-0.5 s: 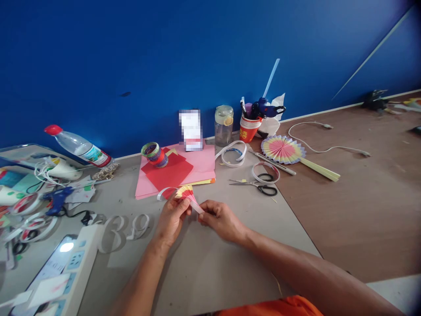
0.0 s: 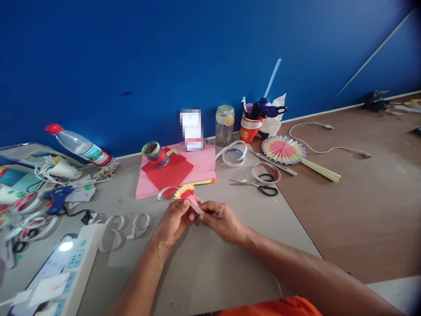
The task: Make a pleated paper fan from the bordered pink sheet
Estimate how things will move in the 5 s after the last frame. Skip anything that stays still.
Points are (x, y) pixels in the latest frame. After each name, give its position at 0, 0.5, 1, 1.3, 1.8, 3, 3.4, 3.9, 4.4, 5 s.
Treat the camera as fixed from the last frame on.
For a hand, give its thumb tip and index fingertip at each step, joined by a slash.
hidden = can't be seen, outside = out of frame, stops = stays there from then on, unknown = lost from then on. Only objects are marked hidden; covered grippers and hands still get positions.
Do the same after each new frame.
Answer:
pleated pink paper with red and yellow border: (193, 201) (182, 215) (182, 214) (183, 215) (186, 213) (188, 202) (190, 202) (192, 203) (197, 207) (193, 211)
left hand: (189, 199)/(199, 201) (177, 198)/(181, 199) (180, 196)/(181, 195) (180, 195)/(182, 196) (182, 195)/(185, 195) (188, 197)/(186, 198) (193, 201)/(191, 199) (199, 205)/(198, 206) (190, 200)/(196, 198) (190, 204)/(191, 201)
right hand: (200, 217)/(193, 218) (201, 234)/(190, 212) (198, 234)/(192, 229) (198, 231)/(191, 231) (198, 230)/(194, 232) (196, 217)/(198, 228) (198, 218)/(196, 228) (197, 211)/(203, 225) (200, 212)/(199, 225) (204, 212)/(202, 208)

